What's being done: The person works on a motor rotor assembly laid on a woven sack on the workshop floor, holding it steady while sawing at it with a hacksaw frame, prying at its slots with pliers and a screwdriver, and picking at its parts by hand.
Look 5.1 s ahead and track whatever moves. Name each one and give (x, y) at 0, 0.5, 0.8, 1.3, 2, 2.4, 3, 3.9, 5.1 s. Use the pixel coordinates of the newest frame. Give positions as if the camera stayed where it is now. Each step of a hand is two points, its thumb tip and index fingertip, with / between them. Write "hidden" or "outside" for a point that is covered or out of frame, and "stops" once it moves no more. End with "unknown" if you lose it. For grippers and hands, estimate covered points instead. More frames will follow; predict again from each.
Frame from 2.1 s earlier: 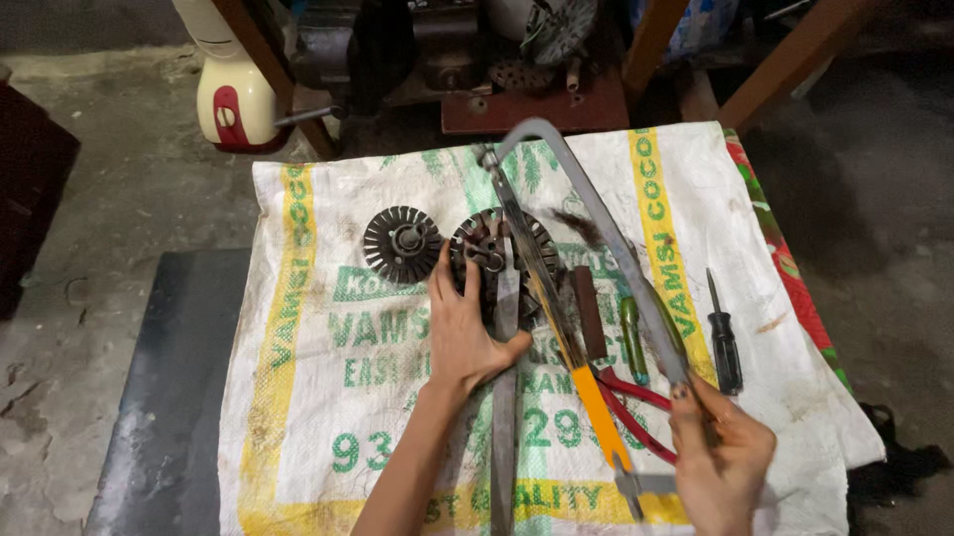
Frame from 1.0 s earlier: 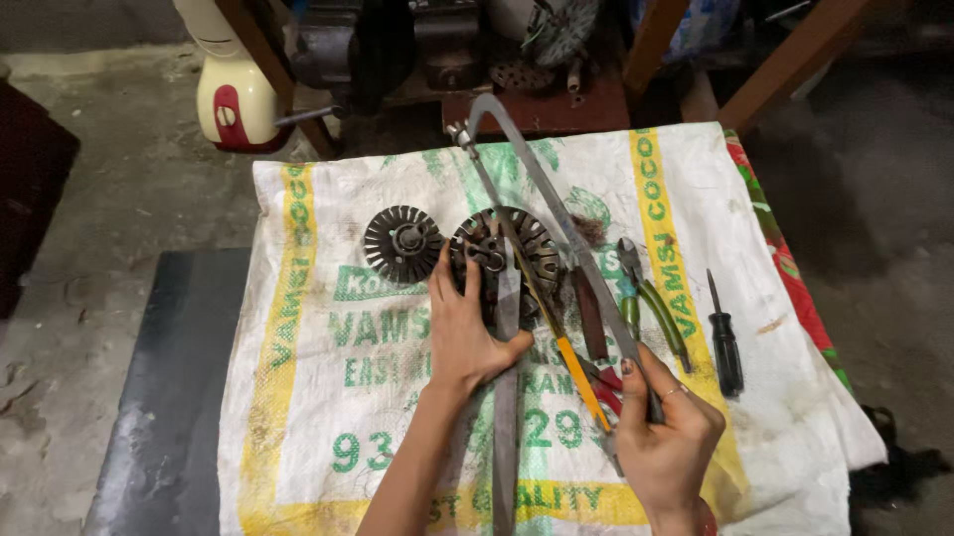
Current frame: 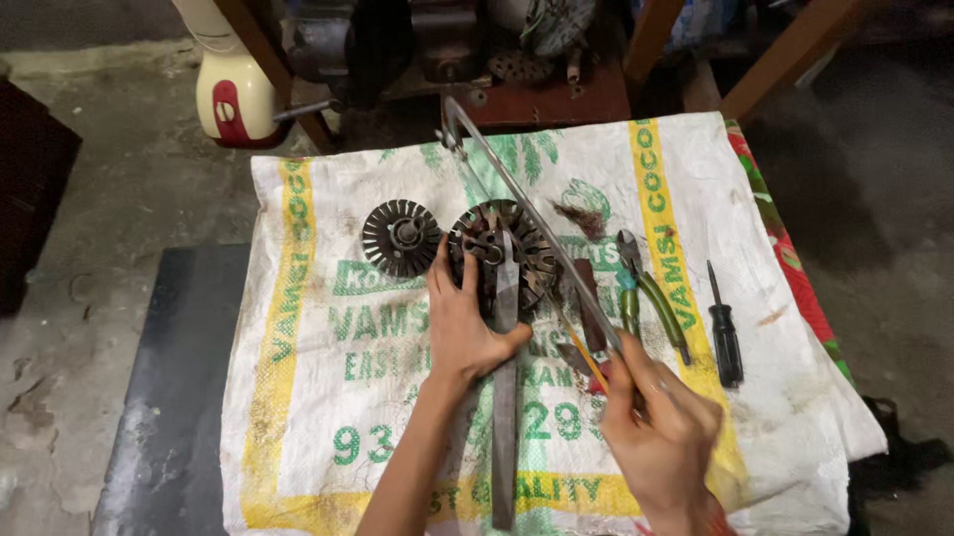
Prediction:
grey hacksaw with orange blade: (549, 272) (551, 281) (536, 255) (571, 248) (582, 270) (585, 276) (593, 294) (582, 266) (585, 275)
right hand: (623, 362)/(631, 331) (623, 366)/(633, 337) (606, 333)/(612, 307) (645, 333)/(649, 308) (658, 363)/(665, 341) (657, 372)/(666, 348) (669, 387)/(678, 365) (656, 358)/(656, 341) (659, 370)/(657, 351)

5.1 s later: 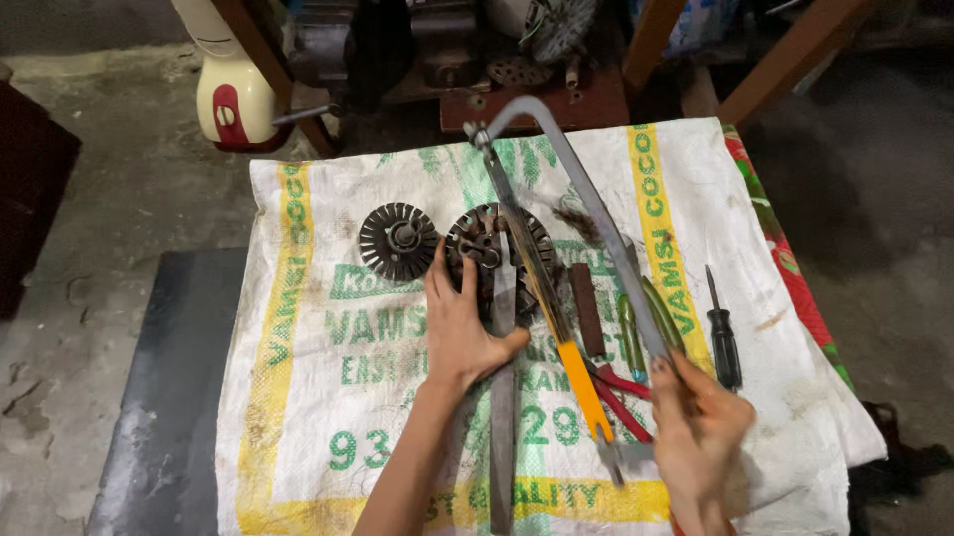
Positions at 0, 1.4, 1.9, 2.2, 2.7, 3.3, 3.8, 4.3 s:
grey hacksaw with orange blade: (584, 280) (595, 302) (600, 314) (598, 312) (600, 312) (588, 295) (598, 309) (602, 314)
right hand: (658, 375)/(656, 356) (668, 395)/(670, 371) (676, 398)/(678, 377) (675, 405)/(682, 379) (677, 400)/(686, 377) (668, 389)/(673, 365) (674, 400)/(682, 376) (683, 406)/(690, 386)

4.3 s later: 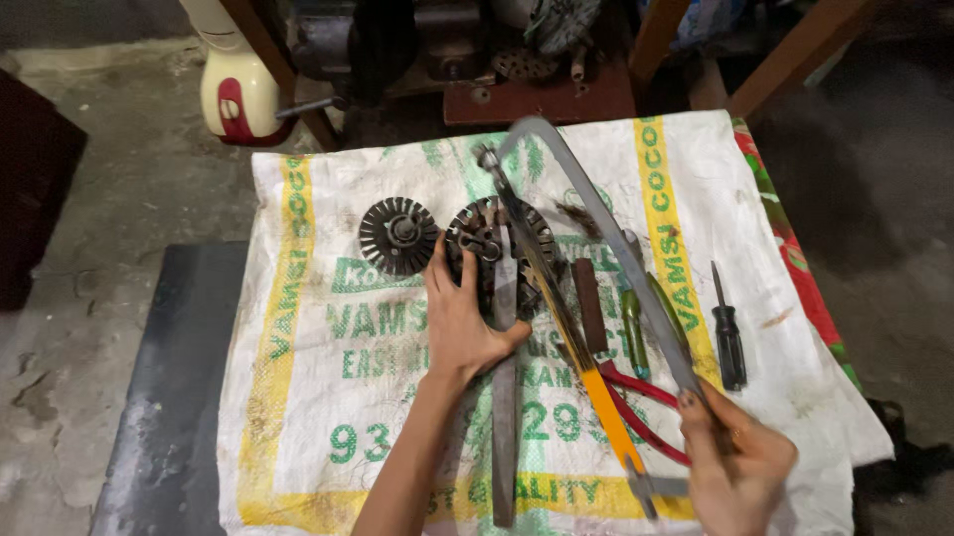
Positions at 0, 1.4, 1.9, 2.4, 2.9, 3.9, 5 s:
grey hacksaw with orange blade: (605, 310) (596, 298) (576, 264) (526, 168) (531, 185) (605, 320) (533, 175)
right hand: (686, 402)/(693, 382) (671, 399)/(680, 376) (652, 347)/(659, 322) (577, 233)/(581, 204) (582, 272)/(592, 245) (704, 418)/(713, 394) (583, 230)/(590, 203)

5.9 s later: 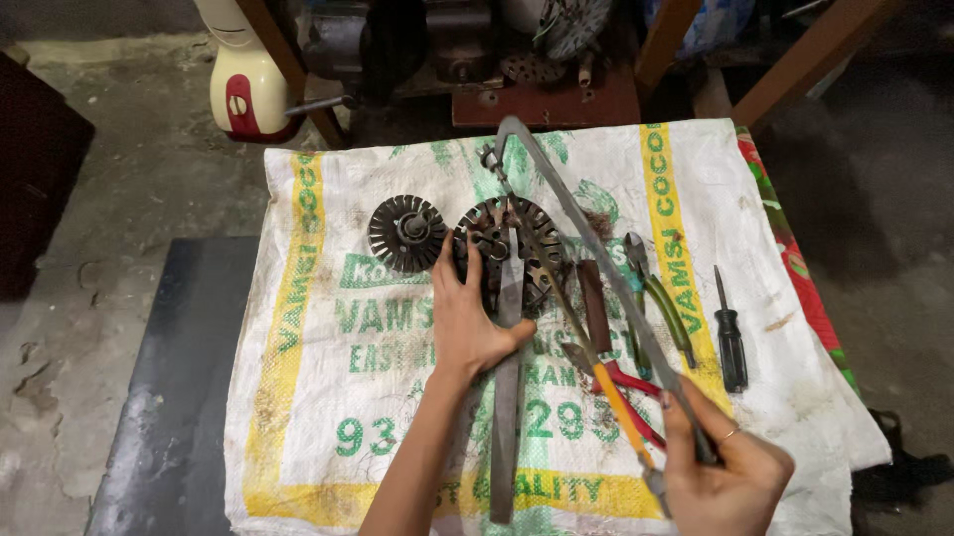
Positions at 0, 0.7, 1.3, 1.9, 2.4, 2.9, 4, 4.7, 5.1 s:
grey hacksaw with orange blade: (599, 305) (546, 207) (580, 275) (531, 183) (550, 253) (549, 246) (565, 241) (544, 186) (562, 221)
right hand: (675, 397)/(688, 376) (597, 265)/(602, 246) (651, 357)/(661, 329) (583, 230)/(589, 209) (616, 324)/(623, 298) (613, 313)/(623, 291) (631, 319)/(638, 295) (595, 239)/(601, 215) (615, 305)/(618, 283)

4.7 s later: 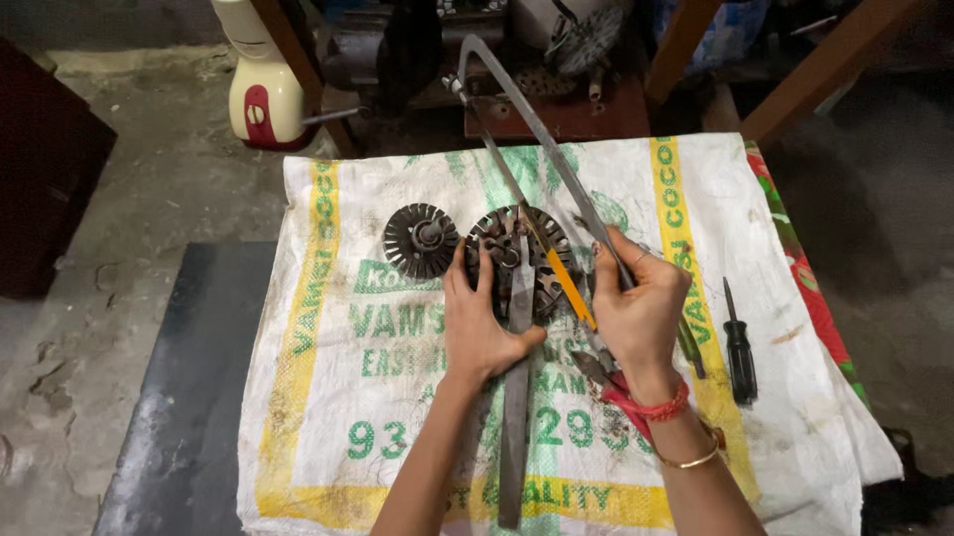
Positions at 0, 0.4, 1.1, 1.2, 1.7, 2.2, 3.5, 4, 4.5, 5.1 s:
grey hacksaw with orange blade: (555, 197) (572, 231) (564, 200) (567, 203) (599, 283) (570, 200) (736, 317) stops
long flat metal file: (517, 381) (517, 381) (516, 382) (517, 382) (516, 382) (515, 382) (516, 376) (524, 371) (680, 319) (630, 242)
large slotted motor rotor: (516, 262) (517, 263) (517, 262) (518, 263) (519, 263) (516, 263) (520, 266) (538, 268) stops
left hand: (537, 330)/(481, 241) (540, 330)/(481, 239) (538, 332)/(481, 240) (539, 333)/(480, 239) (539, 330)/(481, 238) (539, 330)/(481, 238) (540, 319)/(478, 241) (538, 245)/(527, 197) (541, 254)/(528, 204) (544, 253)/(539, 239)
right hand: (604, 250)/(610, 226) (623, 316)/(627, 294) (611, 251)/(614, 225) (617, 257)/(623, 233) (670, 372)/(676, 343) (621, 255)/(620, 235) (684, 331)/(694, 300) (545, 399)/(547, 394) (727, 367)/(730, 354) (636, 372)/(652, 351)

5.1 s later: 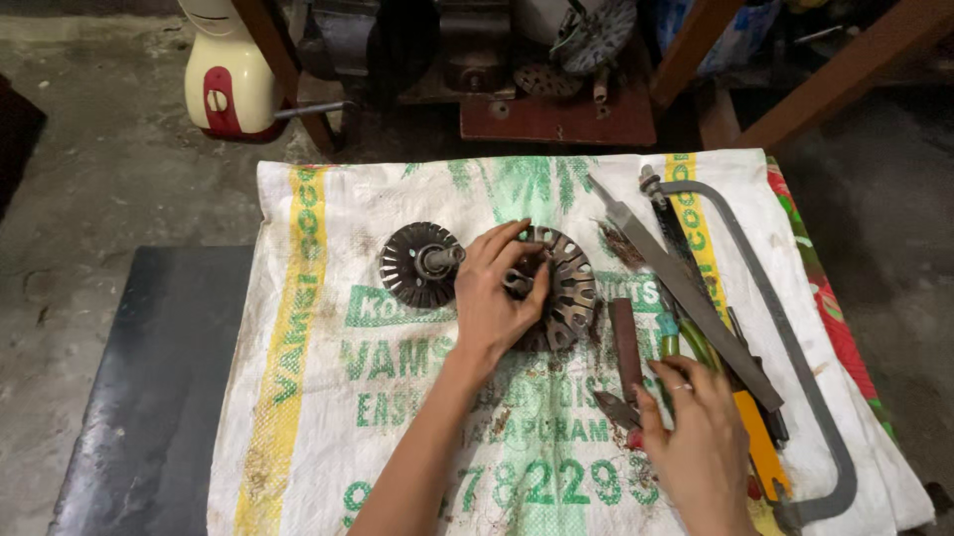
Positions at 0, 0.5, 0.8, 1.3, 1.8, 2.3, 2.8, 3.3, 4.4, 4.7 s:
left hand: (543, 265)/(539, 250) (544, 265)/(537, 249) (557, 285)/(523, 220) (550, 283)/(525, 240) (549, 287)/(533, 252) (546, 292)/(526, 244) (548, 320)/(519, 223) (488, 259)/(526, 243) (521, 265)/(524, 252) (522, 266)/(525, 257)
right hand: (638, 391)/(654, 369) (644, 465)/(653, 417) (601, 297)/(608, 270) (553, 252)/(548, 240) (560, 243)/(553, 232) (554, 253)/(551, 244) (544, 285)/(533, 257) (561, 249)/(554, 238) (549, 256)/(546, 246) (557, 272)/(552, 268)

